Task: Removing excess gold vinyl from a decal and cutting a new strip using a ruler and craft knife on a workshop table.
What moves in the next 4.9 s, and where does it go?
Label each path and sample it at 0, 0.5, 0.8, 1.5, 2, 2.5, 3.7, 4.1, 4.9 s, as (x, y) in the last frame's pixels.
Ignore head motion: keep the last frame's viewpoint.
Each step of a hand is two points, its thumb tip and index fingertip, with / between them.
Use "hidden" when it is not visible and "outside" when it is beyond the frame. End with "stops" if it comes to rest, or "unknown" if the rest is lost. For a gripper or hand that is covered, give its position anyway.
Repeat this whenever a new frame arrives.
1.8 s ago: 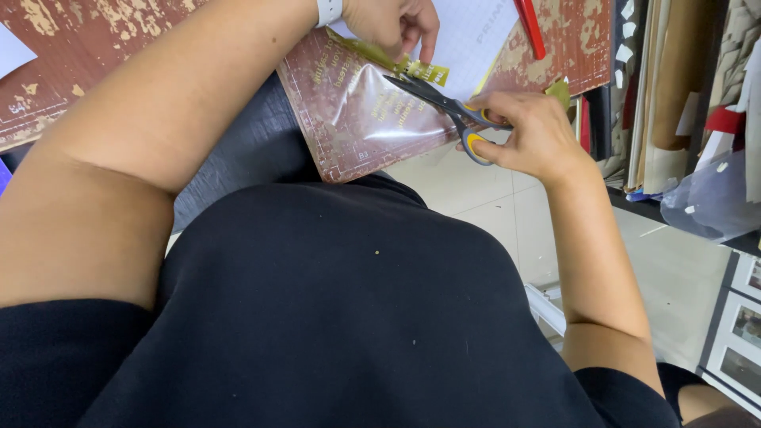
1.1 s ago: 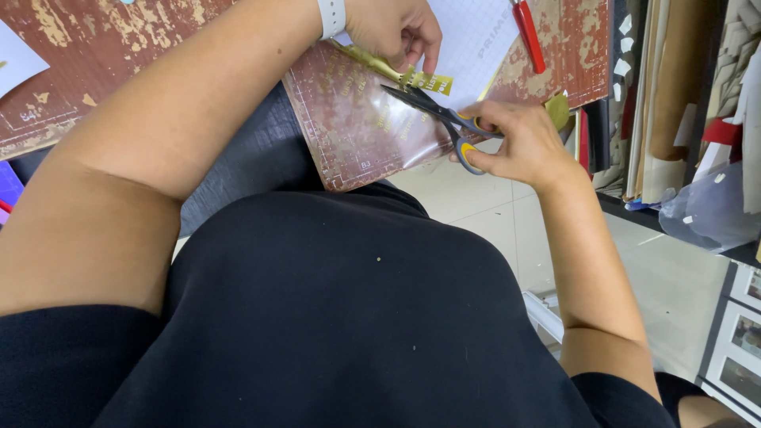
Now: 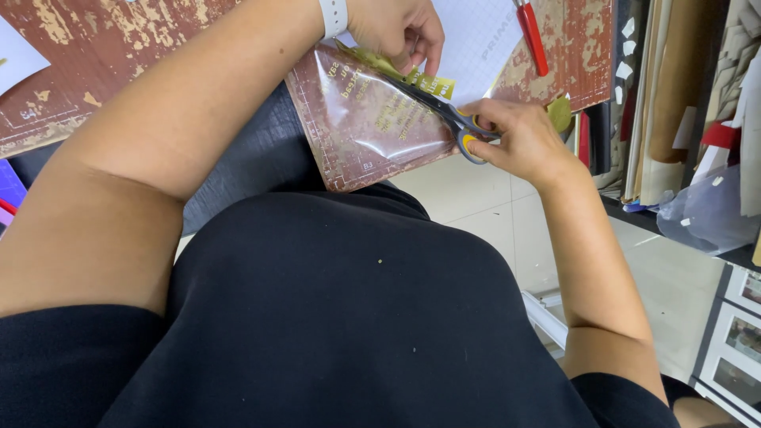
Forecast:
grey and yellow scissors: (445, 109) (444, 113) (440, 114) (438, 110) (439, 110) (433, 108) (420, 103) (413, 101) (405, 93)
left hand: (407, 69)/(431, 77) (372, 68)/(427, 65) (383, 66)/(428, 64) (387, 58)/(424, 56) (388, 57)/(424, 56) (390, 56)/(423, 56) (394, 58)/(425, 54) stops
right hand: (471, 143)/(464, 117) (470, 147)/(462, 118) (466, 148)/(461, 116) (460, 142)/(458, 111) (460, 140)/(457, 112) (458, 144)/(452, 113) (444, 137)/(436, 108) (436, 137)/(432, 106) (431, 127)/(422, 98)

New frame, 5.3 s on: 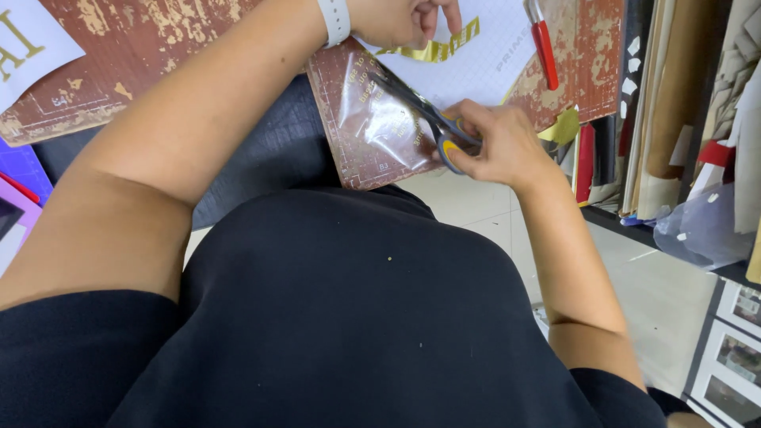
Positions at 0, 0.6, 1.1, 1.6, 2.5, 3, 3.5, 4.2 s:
grey and yellow scissors: (428, 112) (496, 69) (487, 60) stops
gold vinyl scrap strip: (432, 50) (448, 48) (454, 62) (538, 99) (569, 131) (565, 132) stops
large white paper sheet: hidden hidden hidden outside outside outside outside (221, 56)
left hand: (423, 43)/(454, 35) (422, 52)/(438, 22) (433, 126)/(464, 59) (443, 112)/(477, 92) outside outside outside (321, 187)/(317, 167)
right hand: (454, 150)/(447, 124) (494, 92)/(510, 69) (472, 91)/(485, 67) (552, 132)/(552, 133) (581, 125)/(615, 130) (543, 94)/(546, 96) (481, 72)/(481, 79) (373, 100)/(450, 19)

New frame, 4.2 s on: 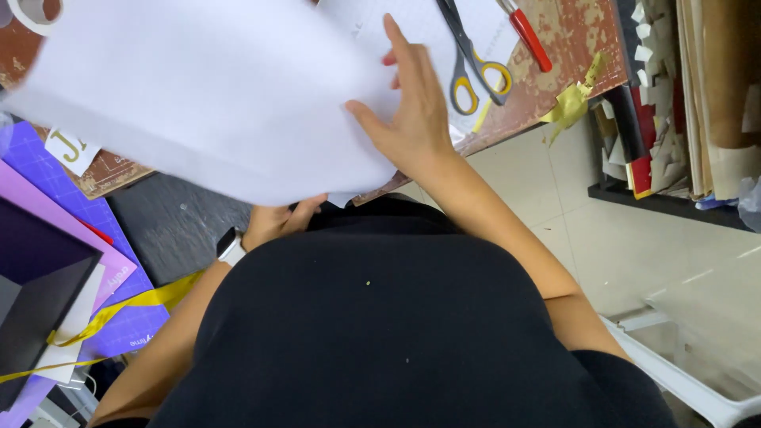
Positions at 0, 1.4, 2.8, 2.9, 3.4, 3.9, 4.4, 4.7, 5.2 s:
grey and yellow scissors: (465, 48) (465, 48) (465, 48) (465, 48) (468, 62) (560, 29) (553, 9) stops
large white paper sheet: (220, 95) (385, 183) (344, 158) (344, 156) (277, 161) stops
red tweezers: (526, 31) (526, 31) (526, 31) (526, 31) (526, 31) (526, 31) (481, 69) (486, 78) (496, 33)
left hand: (322, 195)/(317, 178) (351, 144)/(335, 131) (394, 133)/(398, 118) (413, 150)/(408, 119) (404, 159)/(400, 117) (349, 163)/(350, 122) (392, 141)/(335, 120) (406, 144)/(315, 82) (377, 132)/(311, 89)
right hand: (349, 106)/(394, 19) (469, 139)/(464, 141) (440, 126)/(470, 128) (448, 115)/(474, 110) (463, 66)/(476, 55) (533, 27)/(556, 33) (502, 52)/(511, 33) (489, 84)/(494, 72) outside

